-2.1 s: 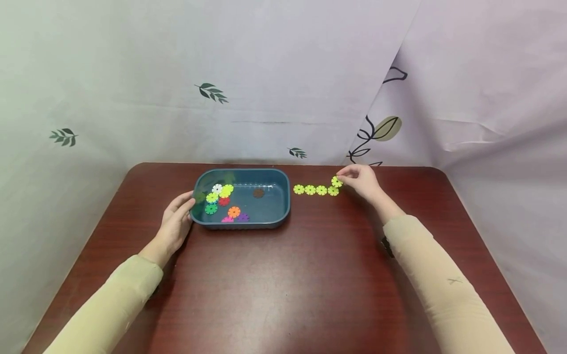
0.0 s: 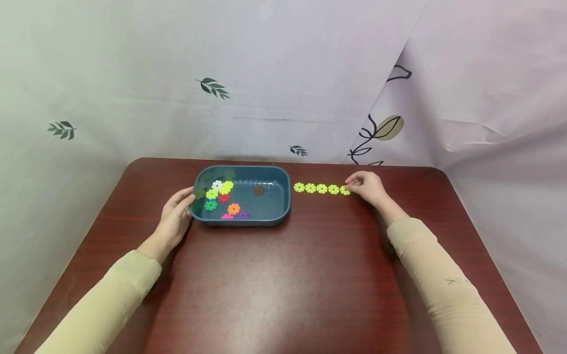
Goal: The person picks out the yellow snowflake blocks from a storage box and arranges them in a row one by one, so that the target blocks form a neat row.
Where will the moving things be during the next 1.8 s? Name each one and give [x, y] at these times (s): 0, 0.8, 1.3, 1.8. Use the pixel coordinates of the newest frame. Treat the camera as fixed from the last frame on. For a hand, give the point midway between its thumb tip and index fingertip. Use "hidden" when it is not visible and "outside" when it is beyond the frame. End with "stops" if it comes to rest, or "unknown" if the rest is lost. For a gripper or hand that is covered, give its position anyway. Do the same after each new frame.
right hand: [344, 185] [342, 182] [328, 173] [306, 161]

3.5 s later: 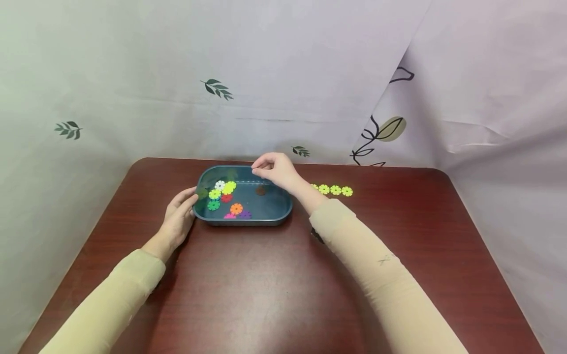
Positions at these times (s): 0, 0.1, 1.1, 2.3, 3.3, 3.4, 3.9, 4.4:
right hand: [247, 170] [242, 171] [212, 186] [207, 193] [209, 199] stops

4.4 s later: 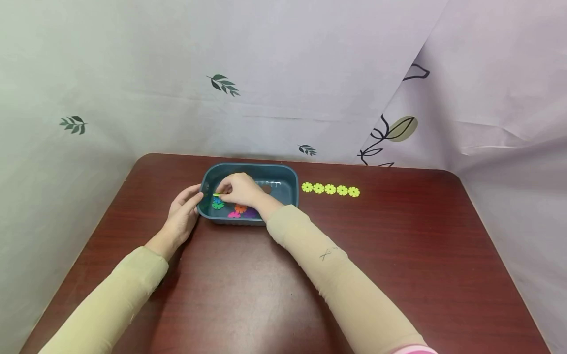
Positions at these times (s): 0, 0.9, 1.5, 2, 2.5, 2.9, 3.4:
yellow snowflake block: [218, 195] [224, 180] [245, 174] [262, 170] [277, 167] [289, 166] [304, 165]
right hand: [211, 196] [218, 179] [239, 172] [255, 167] [272, 164] [284, 162] [300, 161]

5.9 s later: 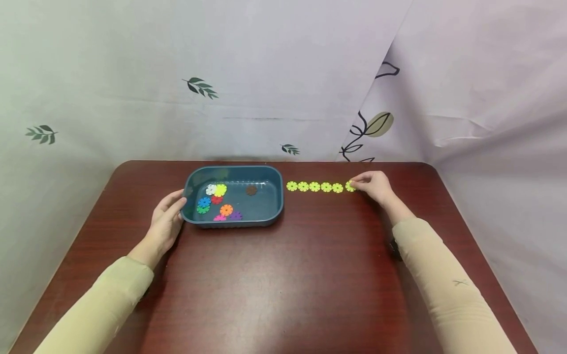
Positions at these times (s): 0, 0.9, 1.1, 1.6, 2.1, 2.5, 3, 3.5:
right hand: [349, 183] [348, 185] [348, 185] [348, 185] [348, 183] [348, 177] [330, 170] [302, 165]

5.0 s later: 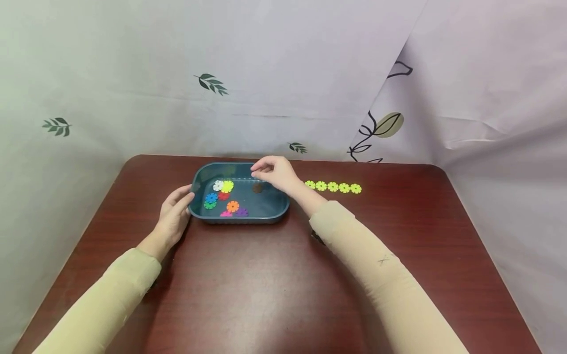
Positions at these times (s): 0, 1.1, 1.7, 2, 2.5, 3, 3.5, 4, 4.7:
right hand: [246, 173] [226, 183] [220, 185] [219, 185] [220, 185] [222, 189] [223, 190] [220, 189] [223, 179]

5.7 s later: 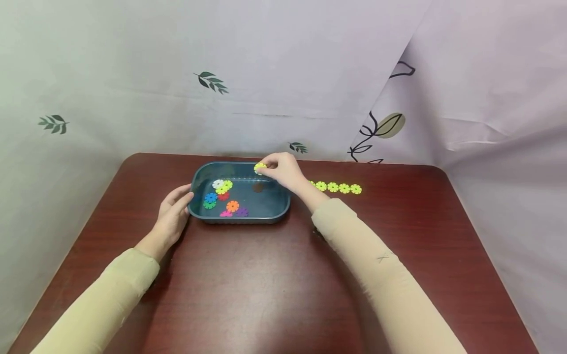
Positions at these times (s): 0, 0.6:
yellow snowflake block: [260, 168] [283, 164]
right hand: [252, 169] [276, 164]

